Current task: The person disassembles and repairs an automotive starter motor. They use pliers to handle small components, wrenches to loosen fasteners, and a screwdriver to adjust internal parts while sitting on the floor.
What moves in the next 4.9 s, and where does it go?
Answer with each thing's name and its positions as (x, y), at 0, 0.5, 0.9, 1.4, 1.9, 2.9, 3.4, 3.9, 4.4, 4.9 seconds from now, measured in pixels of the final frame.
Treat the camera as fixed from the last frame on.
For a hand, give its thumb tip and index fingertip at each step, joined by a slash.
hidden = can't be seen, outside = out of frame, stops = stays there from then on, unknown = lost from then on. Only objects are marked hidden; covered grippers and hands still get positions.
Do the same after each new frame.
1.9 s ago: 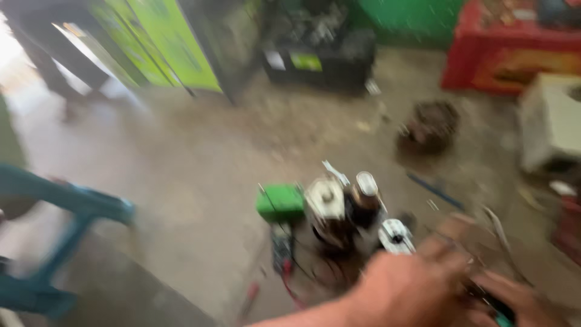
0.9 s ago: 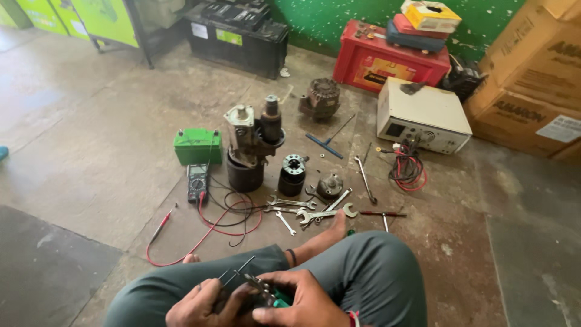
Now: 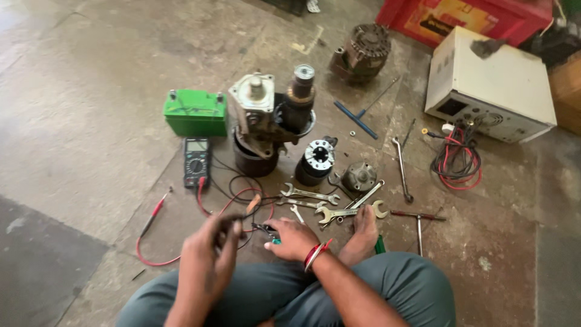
teal-handled wire stripper pliers: (271, 234) (274, 211) (296, 232) (303, 230) (303, 231) (304, 222) (313, 209) (293, 218) (295, 218) (300, 220)
black wire with bare copper end: (243, 216) (255, 189) (274, 211) (281, 209) (282, 211) (270, 212) (250, 185) (276, 194) (276, 197) (276, 202)
left hand: (236, 229)/(237, 221) (248, 196)/(250, 193) (270, 217)/(270, 216) (275, 213)/(277, 211) (283, 228)/(274, 213) (291, 216)/(261, 222) (257, 197)/(250, 196) (267, 201)/(270, 198) (275, 211)/(271, 203) (286, 216)/(270, 204)
right hand: (269, 247)/(267, 224) (262, 220)/(264, 195) (282, 243)/(281, 214) (291, 243)/(287, 212) (290, 246)/(286, 211) (291, 237)/(291, 213) (294, 216)/(297, 192) (278, 229)/(279, 195) (282, 234)/(280, 199) (289, 236)/(286, 207)

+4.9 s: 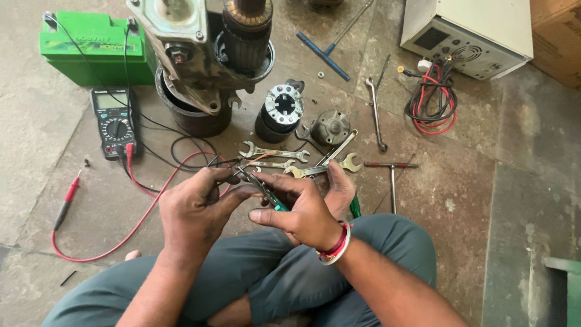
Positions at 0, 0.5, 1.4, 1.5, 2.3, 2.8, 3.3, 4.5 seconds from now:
teal-handled wire stripper pliers: (269, 193) (275, 184) (265, 215) stops
black wire with bare copper end: (235, 173) (222, 171) (231, 195) (249, 235) outside outside (294, 276) (301, 171)
left hand: (250, 190)/(227, 175) (248, 177)/(210, 187) (230, 207)/(229, 198) (245, 248)/(245, 236) outside/(359, 318) outside (290, 282)/(285, 263) (293, 175)/(296, 171)
right hand: (255, 217)/(249, 177) (255, 188)/(259, 165) (271, 199)/(271, 166) (287, 253)/(277, 235) outside outside (315, 297)/(317, 267) (328, 173)/(325, 172)

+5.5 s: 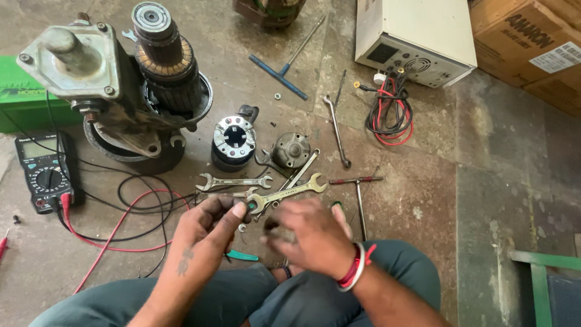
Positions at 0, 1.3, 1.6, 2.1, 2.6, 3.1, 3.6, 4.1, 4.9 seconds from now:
teal-handled wire stripper pliers: (238, 253) (238, 253) (238, 253) (220, 247) (230, 213) (226, 214) (226, 211) (249, 214) (261, 205)
black wire with bare copper end: (251, 211) (250, 227) (200, 205) (202, 203) (205, 193) (205, 189) (207, 185) (215, 194) (212, 193)
left hand: (242, 211)/(244, 215) (246, 235)/(246, 223) (201, 211)/(189, 209) (189, 209)/(190, 200) (195, 200)/(192, 196) (197, 193)/(192, 192) (198, 187)/(196, 180) (234, 219)/(199, 213) (243, 199)/(198, 215)
right hand: (266, 242)/(271, 229) (252, 239)/(249, 221) (264, 227)/(267, 222) (233, 270)/(217, 227) (233, 231)/(231, 194) (217, 228)/(224, 192) (215, 225)/(225, 191) (250, 237)/(243, 206) (257, 231)/(253, 203)

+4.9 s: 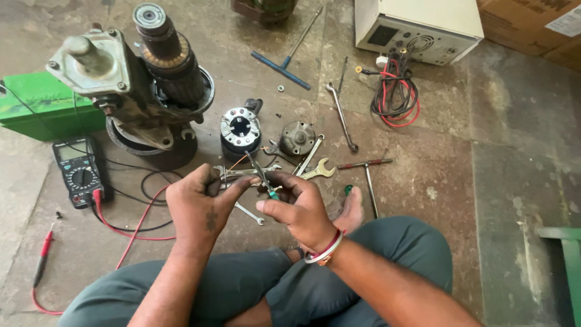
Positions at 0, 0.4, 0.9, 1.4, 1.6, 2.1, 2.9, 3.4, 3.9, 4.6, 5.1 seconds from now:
teal-handled wire stripper pliers: (266, 182) (278, 175) (260, 212) (247, 228) (263, 228) stops
black wire with bare copper end: (223, 174) (233, 175) (205, 164) (232, 163) (246, 167) (260, 168) (263, 170) (267, 174) (263, 174) (250, 169) (256, 171)
left hand: (251, 179)/(212, 194) (266, 176)/(228, 187) (209, 167)/(207, 168) (231, 171)/(230, 161) (242, 179)/(242, 171) (256, 185)/(256, 173) (261, 183)/(261, 175) (264, 184)/(266, 176) (260, 183)/(262, 174) (249, 178)/(251, 169) (254, 179)/(256, 172)
right hand: (265, 206)/(260, 183) (270, 195)/(275, 175) (258, 229)/(257, 194) (242, 239)/(246, 214) (266, 170)/(264, 167) (273, 160)/(269, 156) (274, 160)/(271, 161) (269, 166)/(268, 164) (270, 166)/(269, 166) (278, 163)/(284, 150) (263, 180)/(258, 166)

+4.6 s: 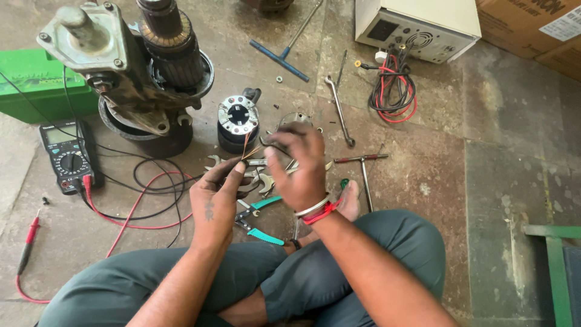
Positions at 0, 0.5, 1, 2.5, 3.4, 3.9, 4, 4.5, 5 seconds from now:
black wire with bare copper end: (242, 159) (248, 161) (244, 165) (268, 172) (274, 187) (265, 184) (263, 187) (266, 193) (257, 193)
left hand: (241, 168)/(243, 159) (246, 169)/(249, 162) (238, 163)/(242, 156) (267, 191)/(267, 173) (260, 208)/(263, 201) (255, 200)/(246, 194) (253, 203)/(243, 196) (253, 209)/(245, 205) (248, 207)/(240, 201)
right hand: (272, 153)/(277, 140) (256, 170)/(251, 156) (254, 172)/(255, 163) (269, 175)/(275, 171) (313, 151)/(317, 151) (302, 156)/(315, 151) (302, 154)/(315, 149) (301, 152)/(317, 151) (295, 154)/(313, 153)

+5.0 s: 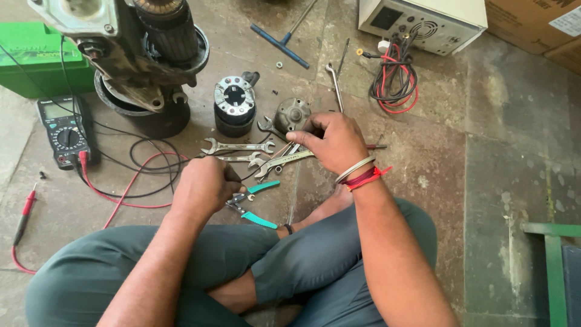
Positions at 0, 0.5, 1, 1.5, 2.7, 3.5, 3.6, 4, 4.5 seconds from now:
black wire with bare copper end: (251, 175) (246, 164) (238, 163) (252, 162) (228, 148) (216, 139) (213, 134) (225, 137) (217, 130)
left hand: (241, 189)/(233, 183) (235, 176)/(226, 170) (225, 178)/(223, 160) (247, 175)/(249, 170) (224, 154)/(218, 148) (216, 144)/(202, 141) (211, 139)/(198, 141) (222, 142)/(218, 143) (219, 133)/(213, 132)
right hand: (289, 136)/(309, 136) (293, 129)/(309, 133) (281, 128)/(295, 130) (261, 147)/(270, 145) (251, 150)/(251, 136) (239, 127)/(245, 124) (240, 128)/(244, 125) (239, 122)/(244, 120) (267, 118)/(269, 117)

